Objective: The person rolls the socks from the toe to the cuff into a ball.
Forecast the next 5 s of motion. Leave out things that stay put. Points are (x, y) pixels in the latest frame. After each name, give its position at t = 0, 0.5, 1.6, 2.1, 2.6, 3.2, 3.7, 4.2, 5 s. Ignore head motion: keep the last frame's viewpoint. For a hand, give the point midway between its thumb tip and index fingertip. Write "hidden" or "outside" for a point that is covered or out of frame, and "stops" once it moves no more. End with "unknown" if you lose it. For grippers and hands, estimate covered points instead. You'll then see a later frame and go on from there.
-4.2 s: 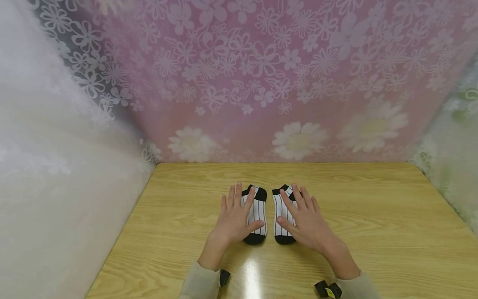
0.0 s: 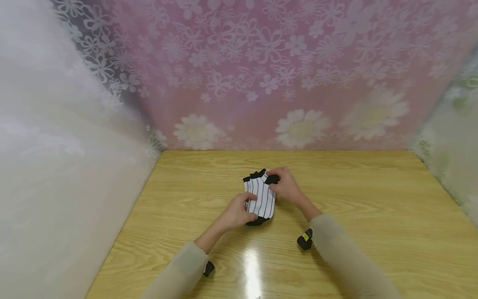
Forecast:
left hand: (262, 207) (255, 210) (255, 209) (252, 223) (251, 225) (253, 223) (257, 220) (259, 217) (262, 219)
right hand: (274, 180) (267, 181) (266, 182) (266, 222) (266, 227) (266, 227) (265, 223) (265, 221) (267, 218)

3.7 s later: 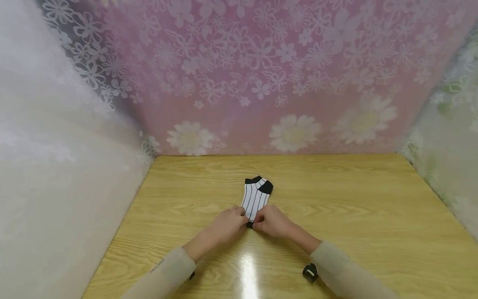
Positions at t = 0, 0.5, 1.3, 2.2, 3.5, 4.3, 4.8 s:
white striped ankle sock with black trim: (255, 201) (254, 200) (252, 199) (251, 196) (251, 194) stops
white striped ankle sock with black trim: (255, 202) (253, 201) (251, 200) (251, 197) (250, 194) stops
left hand: (251, 224) (253, 221) (256, 223) (255, 218) (255, 215) (254, 210) (254, 206)
right hand: (259, 227) (260, 225) (261, 222) (262, 218) (261, 217) (262, 210) (261, 207)

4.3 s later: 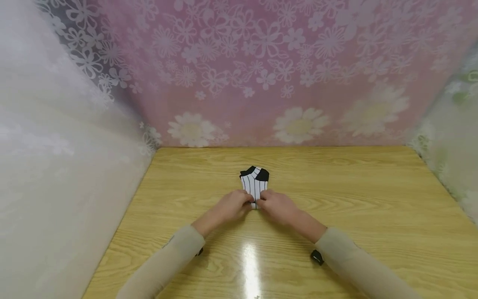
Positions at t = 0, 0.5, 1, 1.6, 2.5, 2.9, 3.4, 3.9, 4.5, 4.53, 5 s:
left hand: (258, 205) (258, 201) (258, 200) (256, 196) (259, 199) (263, 199) (262, 199) (262, 196) stops
right hand: (265, 205) (265, 202) (266, 201) (267, 199) (273, 200) stops

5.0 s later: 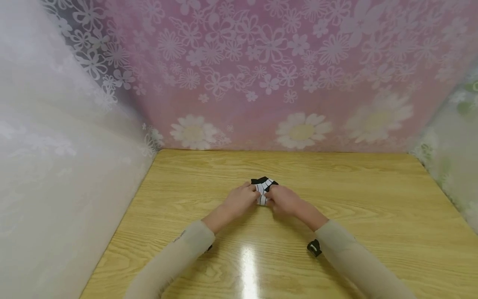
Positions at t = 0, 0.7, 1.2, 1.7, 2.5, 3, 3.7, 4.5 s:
left hand: (262, 200) (262, 197) (263, 196) (262, 195) (261, 193) (262, 191) stops
right hand: (273, 203) (272, 198) (274, 201) (276, 199) (275, 194) stops

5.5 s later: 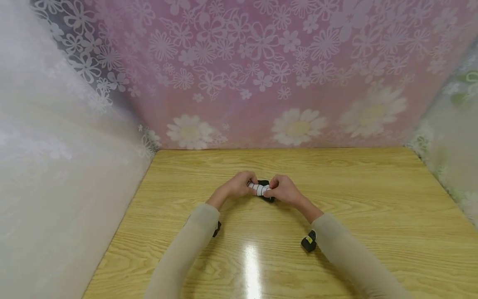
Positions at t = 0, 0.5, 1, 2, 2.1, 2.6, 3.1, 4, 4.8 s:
white striped ankle sock with black trim: (261, 190) (260, 192) (260, 195) (280, 166) (279, 167) (275, 175) (281, 182) (280, 183) (278, 186)
white striped ankle sock with black trim: (261, 190) (260, 192) (260, 195) (280, 166) (279, 167) (275, 175) (281, 182) (280, 183) (278, 186)
left hand: (262, 189) (262, 191) (261, 192) (281, 168) (282, 168) (279, 172) (286, 180) (284, 181) (285, 184)
right hand: (272, 190) (267, 191) (268, 194) (289, 178) (288, 180) (283, 187) (292, 180) (289, 186) (287, 185)

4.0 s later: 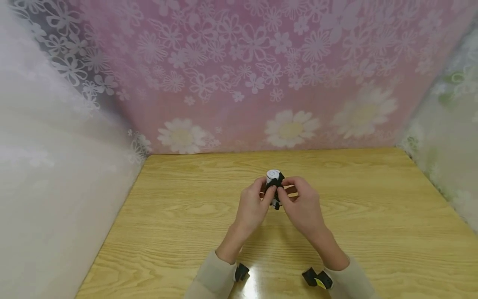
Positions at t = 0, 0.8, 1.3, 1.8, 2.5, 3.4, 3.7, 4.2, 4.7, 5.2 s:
white striped ankle sock with black trim: (274, 186) (272, 189) (269, 187) (275, 204) (271, 201) (262, 190) (264, 189) (268, 187) (270, 186) (274, 187)
white striped ankle sock with black trim: (274, 186) (272, 189) (269, 187) (275, 204) (271, 201) (262, 190) (264, 189) (268, 187) (270, 186) (274, 187)
left hand: (278, 184) (280, 187) (278, 188) (282, 199) (276, 193) (264, 178) (264, 176) (265, 174) (268, 175) (273, 176)
right hand: (284, 188) (281, 188) (277, 188) (281, 191) (281, 192) (276, 201) (275, 203) (283, 192) (293, 193) (301, 198)

